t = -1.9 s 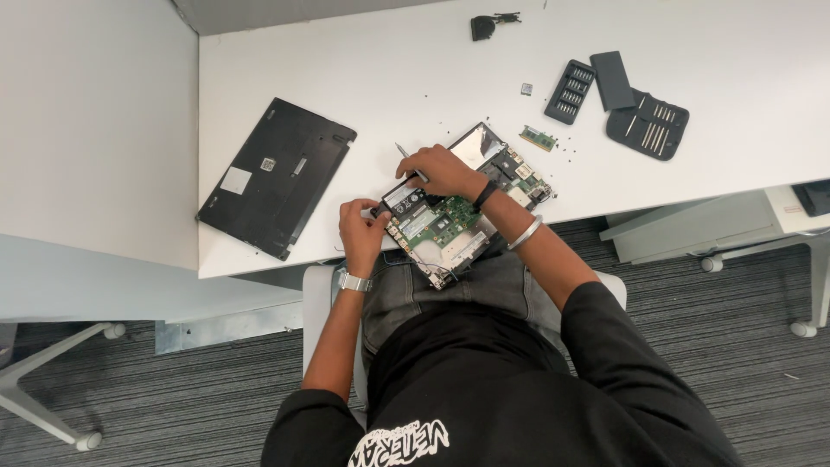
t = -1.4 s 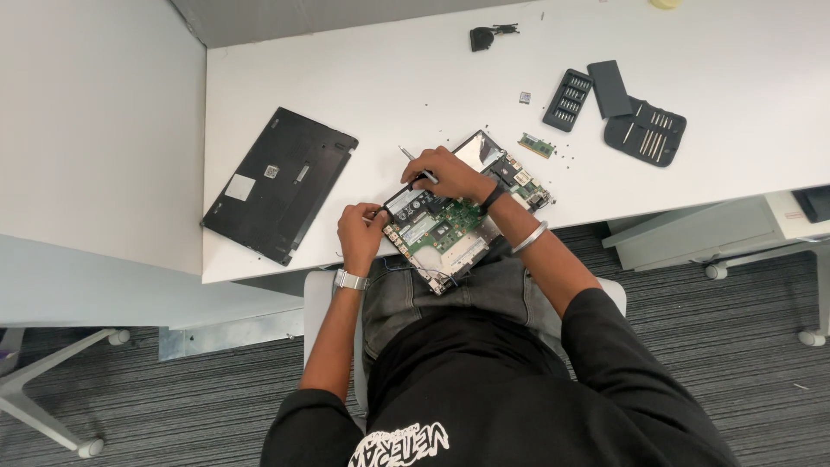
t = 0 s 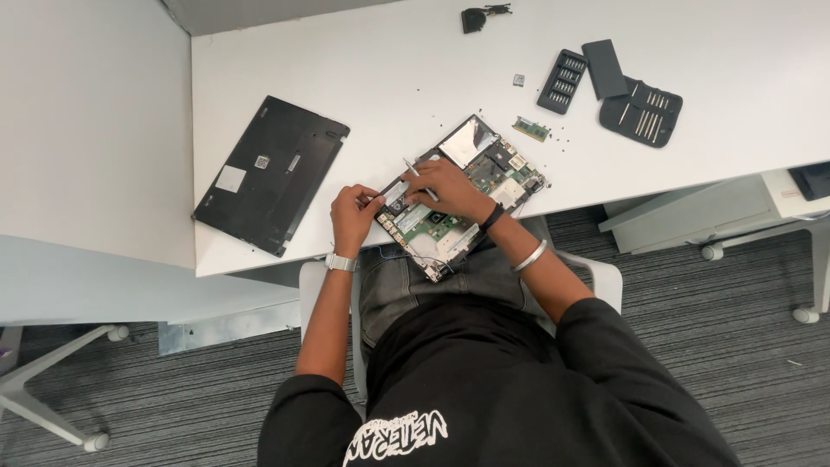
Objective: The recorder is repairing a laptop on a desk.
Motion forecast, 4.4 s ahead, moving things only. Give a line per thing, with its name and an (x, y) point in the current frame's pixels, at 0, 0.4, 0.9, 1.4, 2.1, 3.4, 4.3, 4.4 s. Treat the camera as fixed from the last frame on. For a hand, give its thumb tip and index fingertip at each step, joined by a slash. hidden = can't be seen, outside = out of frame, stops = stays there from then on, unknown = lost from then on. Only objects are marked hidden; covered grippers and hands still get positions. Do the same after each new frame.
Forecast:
black laptop battery with white label: (403, 192) (415, 183) (429, 179) stops
silver precision screwdriver: (420, 179) (435, 189) (477, 185) (450, 193) (451, 192) (450, 192) (453, 184) (460, 174)
left hand: (382, 199)/(375, 195) (385, 198)/(381, 190) (396, 213)/(422, 197) (415, 213)/(418, 201) (417, 204)/(417, 200) (417, 207)/(417, 202) (412, 210)/(412, 207) (407, 208)/(409, 205)
right hand: (408, 203)/(409, 199) (428, 210)/(419, 196) (481, 180)/(469, 175) (439, 194)/(439, 188) (440, 194)/(439, 188) (439, 193)/(438, 189) (440, 180)/(441, 180) (448, 173)/(447, 173)

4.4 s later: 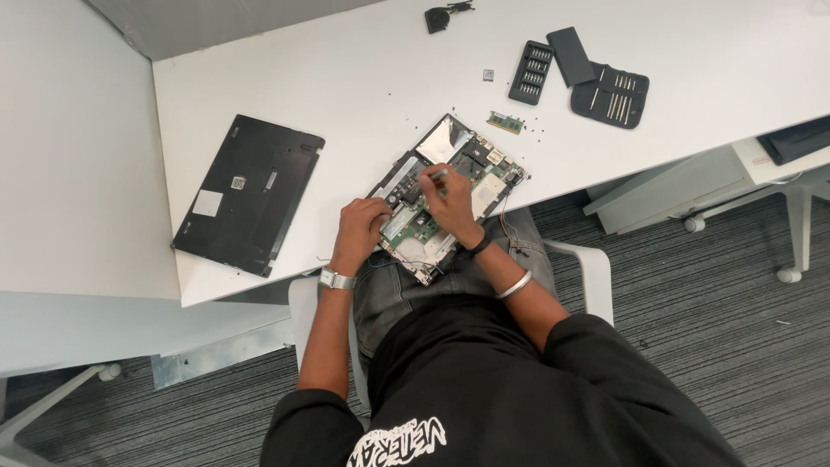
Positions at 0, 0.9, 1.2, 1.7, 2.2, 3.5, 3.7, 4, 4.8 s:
silver precision screwdriver: (434, 178) (447, 167) (446, 167) (438, 168) (433, 172) (429, 181) (429, 177) (432, 159) (423, 173)
left hand: (386, 216)/(387, 213) (374, 211)/(373, 188) (374, 212)/(374, 188) (374, 210)/(373, 185) (376, 210)/(375, 185) (390, 210)/(371, 191) (386, 206)/(372, 189) stops
right hand: (423, 177)/(422, 178) (440, 172)/(431, 169) (433, 183)/(430, 172) (426, 185)/(420, 171) (416, 195)/(424, 182) (426, 198)/(432, 198) (414, 194)/(434, 196) (414, 195)/(426, 167) (409, 198)/(423, 181)

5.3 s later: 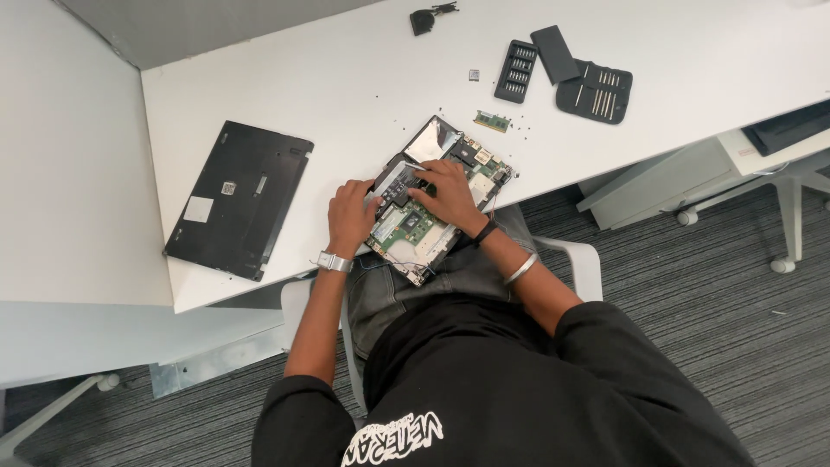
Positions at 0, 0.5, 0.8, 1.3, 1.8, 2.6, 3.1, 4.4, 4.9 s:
black laptop battery with white label: (393, 187) (379, 169) (378, 165) (380, 166) (380, 169) (370, 175) stops
silver precision screwdriver: (416, 167) (459, 131) (417, 169) (409, 169) (376, 194) (366, 186) (388, 197) (416, 211) (414, 215)
left hand: (381, 201)/(374, 182) (361, 165)/(356, 155) (356, 155)/(352, 148) (356, 155)/(356, 150) (353, 159)/(354, 155) (336, 170)/(336, 161) (371, 198)/(378, 197) (382, 213)/(386, 207) (380, 216)/(386, 210)
right hand: (411, 193)/(414, 173) (448, 142)/(444, 133) (410, 184)/(411, 177) (412, 198)/(409, 192) (391, 205)/(388, 205) (382, 200)/(388, 198) (379, 198)/(376, 189) (409, 212)/(403, 207) (407, 215)/(400, 211)

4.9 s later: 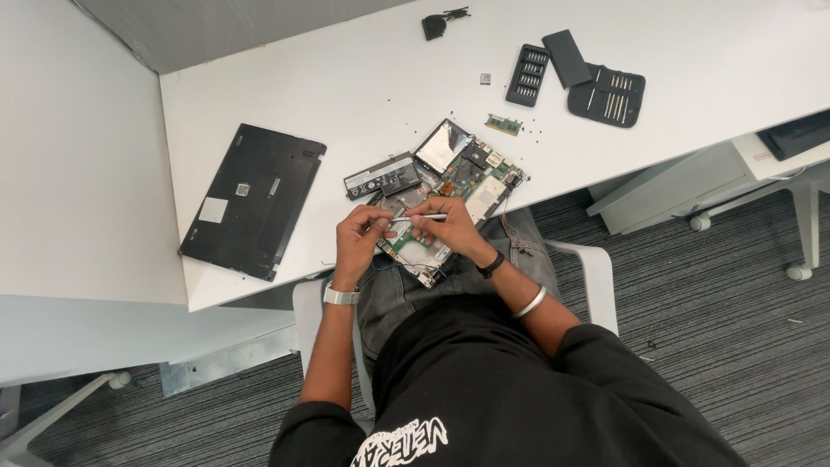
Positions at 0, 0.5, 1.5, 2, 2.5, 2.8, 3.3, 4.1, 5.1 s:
black laptop battery with white label: (381, 178) (381, 178) (367, 182) (364, 175) (386, 180) (380, 198) stops
silver precision screwdriver: (420, 218) (414, 207) (359, 154) (360, 146) (380, 149) (367, 169) (367, 175) (366, 181) (371, 162)
left hand: (386, 219)/(392, 213) (378, 201)/(373, 183) (379, 216)/(367, 223) (364, 214)/(365, 221) (366, 215)/(366, 222) (342, 217)/(343, 220) (347, 226)/(340, 217) (348, 223)/(344, 215) (359, 220)/(353, 208)
right hand: (413, 218)/(406, 214) (422, 207)/(410, 202) (377, 205)/(362, 165) (378, 199)/(363, 158) (407, 199)/(382, 160) (401, 210)/(371, 176) (400, 218)/(370, 182) (391, 218)/(368, 189) (379, 194)/(369, 172)

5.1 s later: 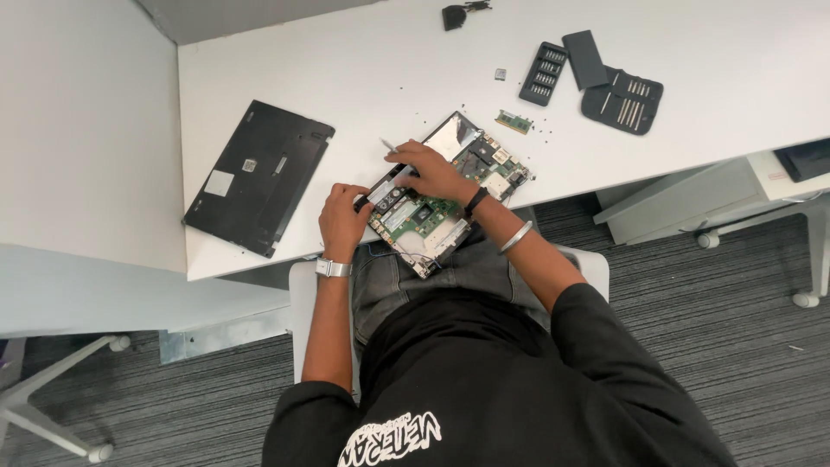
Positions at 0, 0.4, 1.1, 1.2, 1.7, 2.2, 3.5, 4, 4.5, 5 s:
black laptop battery with white label: (393, 189) (415, 179) (424, 171) (424, 171) (420, 174) (421, 176) (409, 173) stops
silver precision screwdriver: (392, 148) (437, 158) (514, 153) (516, 156) (465, 168) (449, 169) (392, 198) (400, 203) (553, 146) (514, 192)
left hand: (373, 205)/(368, 192) (398, 198)/(395, 182) (432, 196)/(424, 184) (431, 193)/(426, 182) (407, 193)/(410, 186) (411, 193)/(409, 184) (380, 212)/(372, 201) (374, 204)/(375, 194) (397, 212)/(393, 189) (381, 226)/(369, 198)
right hand: (396, 181)/(388, 157) (431, 200)/(428, 181) (503, 174)/(501, 151) (508, 177)/(502, 153) (463, 193)/(456, 147) (440, 174)/(442, 168) (410, 215)/(389, 211) (410, 213)/(385, 201) (561, 139)/(536, 141) (515, 184)/(510, 176)

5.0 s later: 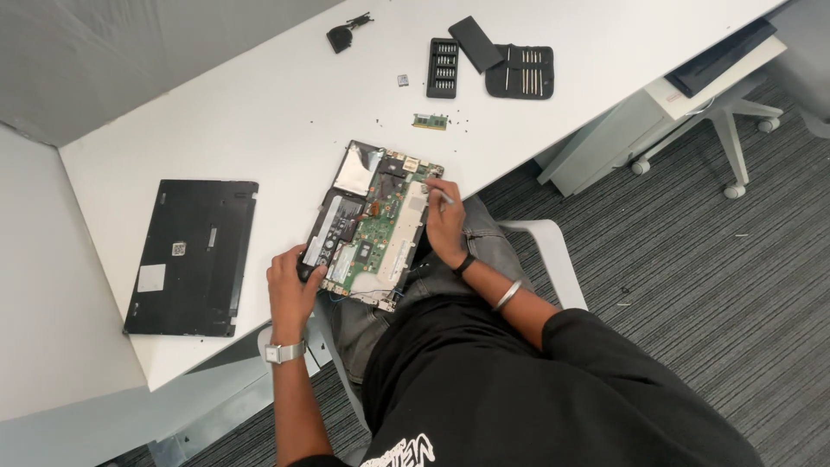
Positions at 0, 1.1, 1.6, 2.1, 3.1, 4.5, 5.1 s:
silver precision screwdriver: (438, 193) (460, 102) (461, 103) (370, 185) (353, 221) (348, 227) (339, 236)
open laptop with exposed motherboard: (371, 226) (340, 200) stops
left hand: (324, 269)/(303, 246) (331, 278)/(296, 243) (332, 278)/(296, 242) (324, 244)/(315, 230) (326, 248)/(324, 237) (285, 254)/(279, 245) (317, 269)/(311, 253)
right hand: (436, 186)/(430, 179) (456, 96)/(455, 99) (457, 97)/(454, 99) (368, 184)/(359, 184) (348, 222)/(341, 222) (340, 228)/(337, 229) (328, 244)/(325, 243)

